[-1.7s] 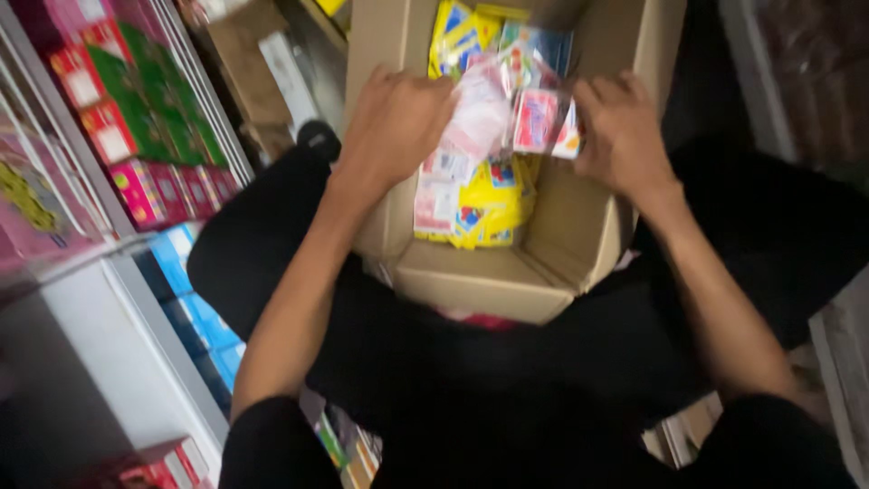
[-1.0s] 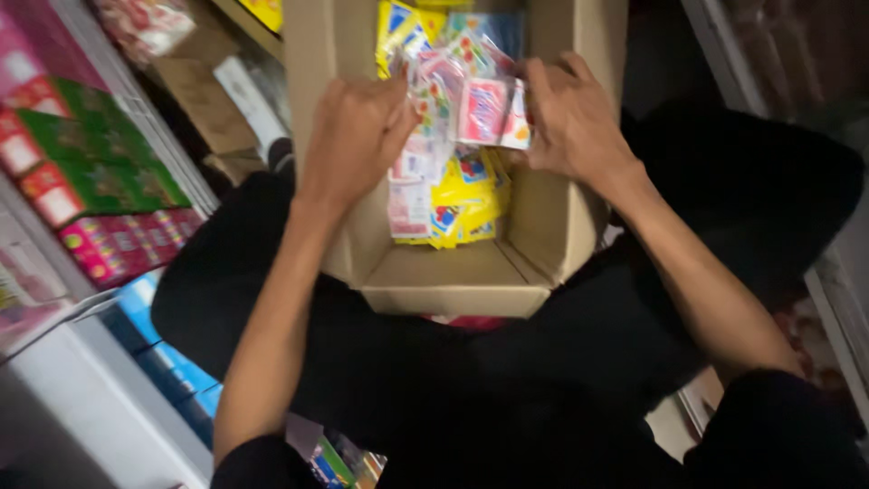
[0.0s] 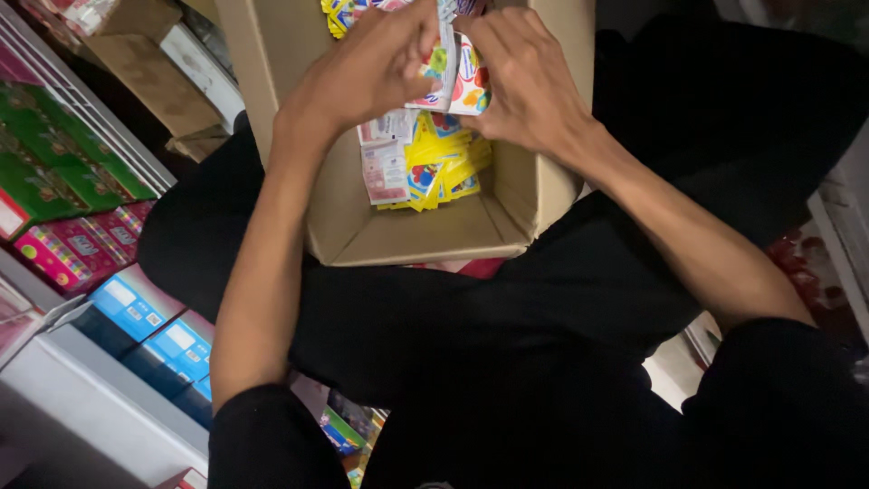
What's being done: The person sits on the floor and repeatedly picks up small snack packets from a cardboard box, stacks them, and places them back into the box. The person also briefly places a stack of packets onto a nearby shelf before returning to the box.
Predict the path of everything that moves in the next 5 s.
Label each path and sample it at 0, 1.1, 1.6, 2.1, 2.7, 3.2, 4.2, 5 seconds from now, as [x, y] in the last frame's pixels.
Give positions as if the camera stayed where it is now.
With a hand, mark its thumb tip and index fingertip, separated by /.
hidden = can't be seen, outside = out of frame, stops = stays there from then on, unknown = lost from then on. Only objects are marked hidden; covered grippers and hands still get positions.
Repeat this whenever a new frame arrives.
stack of pink fruit-print jelly packets: [466, 75] [457, 78] [448, 80] [456, 142] [435, 138] [417, 125] [425, 63] [435, 51]
pink and white jelly packet: [432, 65] [431, 84] [423, 81] hidden hidden hidden hidden hidden
pink and white jelly packet: hidden hidden hidden hidden hidden hidden [321, 26] [316, 74]
left hand: [433, 89]/[423, 52] [454, 101]/[453, 58] [448, 102]/[449, 55] [392, 72]/[388, 33] [379, 78]/[388, 64] [402, 84]/[402, 71] [326, 34]/[324, 25] [313, 74]/[296, 83]
right hand: [470, 116]/[459, 32] [471, 118]/[458, 38] [458, 124]/[449, 45] [490, 176]/[468, 95] [470, 174]/[448, 80] [455, 165]/[442, 87] [454, 106]/[443, 8] [467, 119]/[481, 19]

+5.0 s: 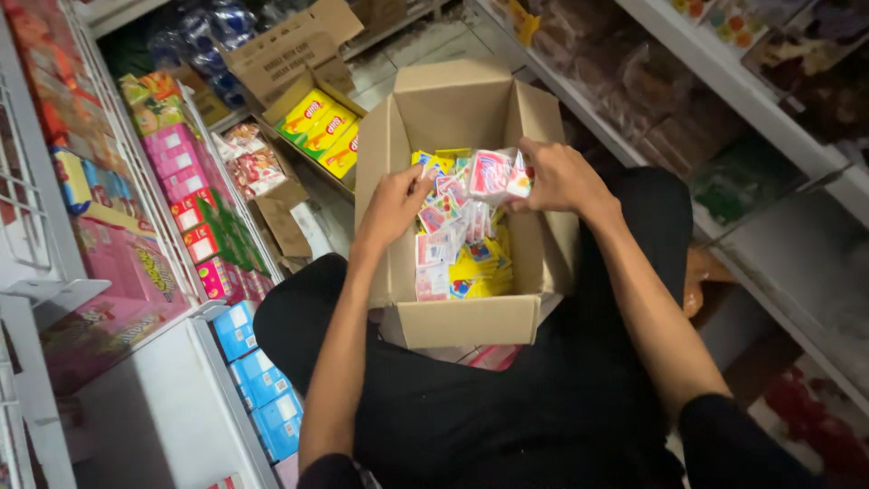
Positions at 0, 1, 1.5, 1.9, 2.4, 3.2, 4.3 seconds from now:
stack of pink fruit-print jelly packets: [498, 175] [480, 177] [486, 169] [479, 176] [471, 174] [485, 155] [535, 149]
pink and white jelly packet: [432, 183] [449, 164] [452, 170] [459, 173] [459, 172] hidden hidden
left hand: [433, 181]/[418, 189] [471, 178]/[467, 182] [469, 184]/[435, 143] [480, 183]/[452, 145] [473, 180]/[463, 146] [447, 141]/[453, 137] [456, 230]/[456, 223]
right hand: [515, 211]/[523, 162] [498, 197]/[475, 152] [489, 195]/[478, 144] [482, 203]/[475, 150] [483, 203]/[481, 152] [492, 180]/[503, 135] [535, 160]/[540, 151]

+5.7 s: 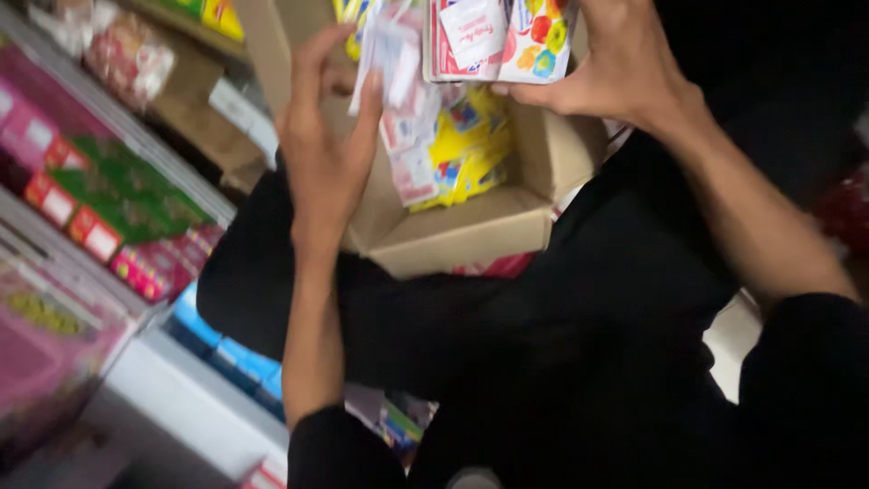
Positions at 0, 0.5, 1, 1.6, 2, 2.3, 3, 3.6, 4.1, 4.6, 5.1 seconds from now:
stack of pink fruit-print jelly packets: hidden [477, 101] [478, 94] [471, 104] [461, 110] [453, 109] [434, 172] [431, 194] [445, 201] [463, 193] [456, 164]
pink and white jelly packet: [387, 61] [416, 61] [403, 79] [418, 100] [430, 108] [426, 100] hidden hidden hidden hidden hidden
pink and white jelly packet: hidden hidden hidden hidden hidden hidden hidden hidden [419, 109] [409, 108] [344, 43]
left hand: [376, 84]/[349, 36] [441, 114]/[422, 60] [442, 120]/[442, 83] [446, 110]/[416, 66] [451, 109]/[411, 33] [454, 105]/[396, 46] [404, 83]/[378, 46] [420, 72]/[414, 30] [423, 135]/[424, 59] [402, 153]/[410, 73] [365, 90]/outside

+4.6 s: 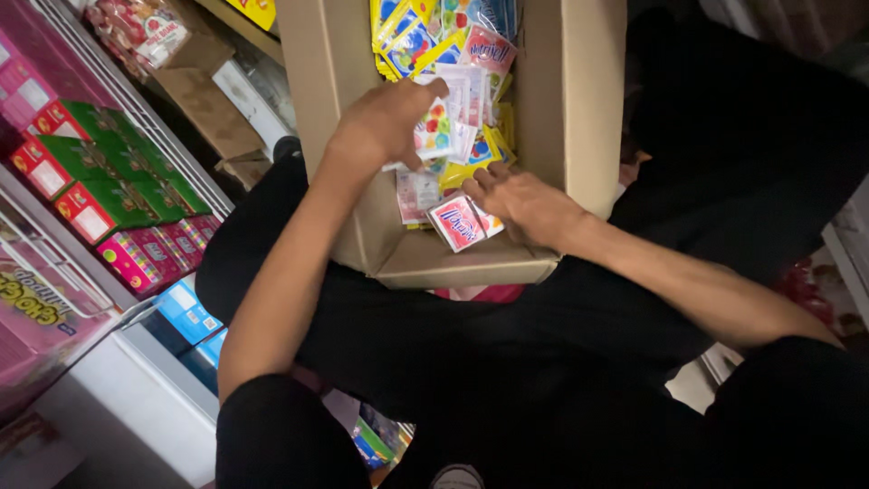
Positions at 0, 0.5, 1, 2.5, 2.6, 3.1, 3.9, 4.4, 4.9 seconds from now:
stack of pink fruit-print jelly packets: [466, 220] [467, 195] [510, 113] [515, 143] [508, 144] [490, 134] [527, 98] [462, 127] [457, 132]
pink and white jelly packet: [432, 125] [389, 56] [389, 42] [466, 129] [474, 135] [467, 126] hidden hidden hidden
left hand: [415, 167]/[442, 91] [398, 107]/[404, 14] [385, 42]/[393, 34] [469, 167]/[493, 133] [486, 165]/[505, 126] [493, 133]/[467, 22] [451, 136]/[445, 105] [484, 129]/[495, 92] [466, 134]/[464, 102]
right hand: [515, 214]/[474, 187] [509, 205]/[482, 158] [492, 178]/[521, 111] [510, 185]/[518, 108] [507, 185]/[519, 107] [498, 174]/[517, 102] [512, 144]/[558, 77] [485, 167]/[479, 88] [481, 164]/[475, 93]

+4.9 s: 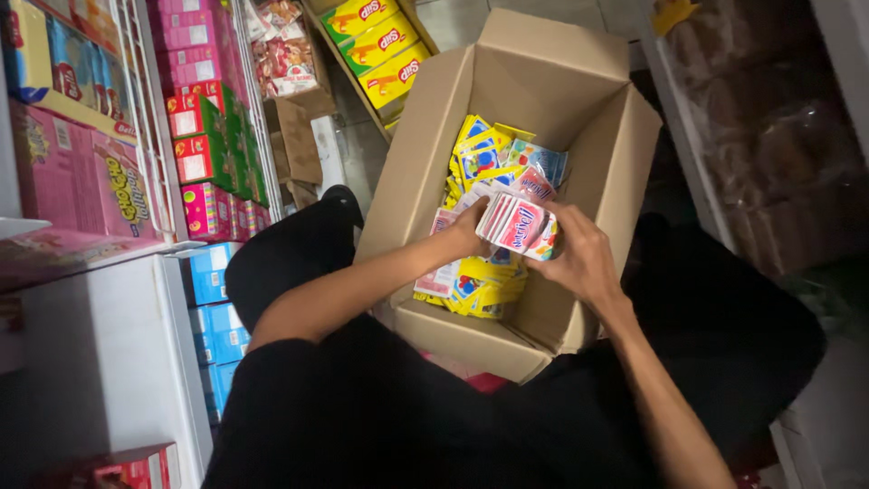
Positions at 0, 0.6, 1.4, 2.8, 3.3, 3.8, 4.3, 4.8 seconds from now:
stack of pink fruit-print jelly packets: [519, 227] [531, 231] [534, 221] [560, 226] [553, 231] [551, 227] stops
pink and white jelly packet: hidden hidden [542, 165] [536, 201] [527, 212] [528, 209] [525, 219] hidden
left hand: [503, 243]/[509, 219] [493, 232]/[521, 207] [514, 179]/[541, 133] [542, 223]/[558, 196] [532, 233]/[556, 205] [532, 230]/[552, 205] [530, 232]/[549, 191] [559, 246]/[552, 201]
right hand: [528, 258]/[543, 203] [525, 262]/[559, 212] [530, 256]/[559, 204] [530, 247]/[573, 190] [534, 254]/[568, 196] [535, 259]/[567, 198] [533, 253]/[559, 203] [528, 259]/[577, 209]

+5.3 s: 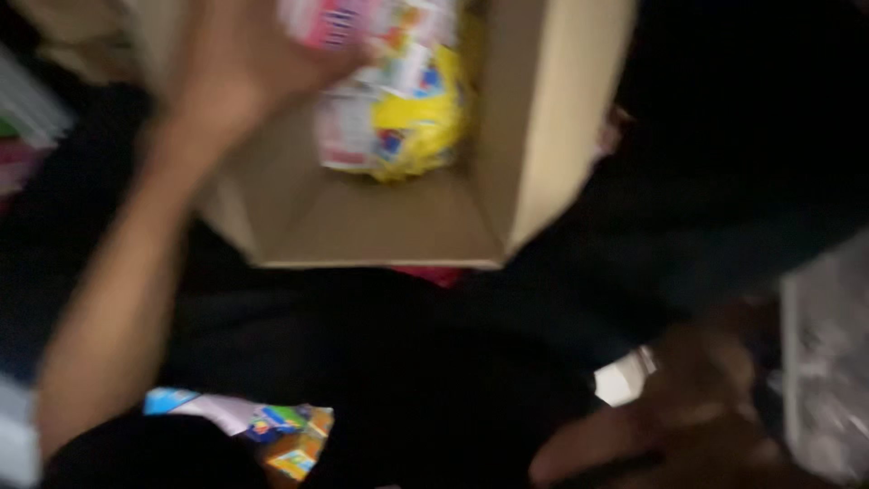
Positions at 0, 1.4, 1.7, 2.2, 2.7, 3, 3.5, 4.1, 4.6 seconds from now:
stack of pink fruit-print jelly packets: hidden [455, 142] [452, 140] [474, 123] [541, 109] [512, 113] [493, 102] [457, 82] [483, 119]
pink and white jelly packet: hidden hidden hidden hidden hidden hidden [393, 170] [281, 140] [390, 66]
right hand: outside/[623, 421] [450, 219]/[499, 76] [447, 200]/[482, 88] [453, 191]/[506, 77] [461, 194]/[530, 76] [460, 193]/[518, 67] [457, 191]/[541, 76] [458, 160]/[505, 39] [461, 155]/[498, 55]

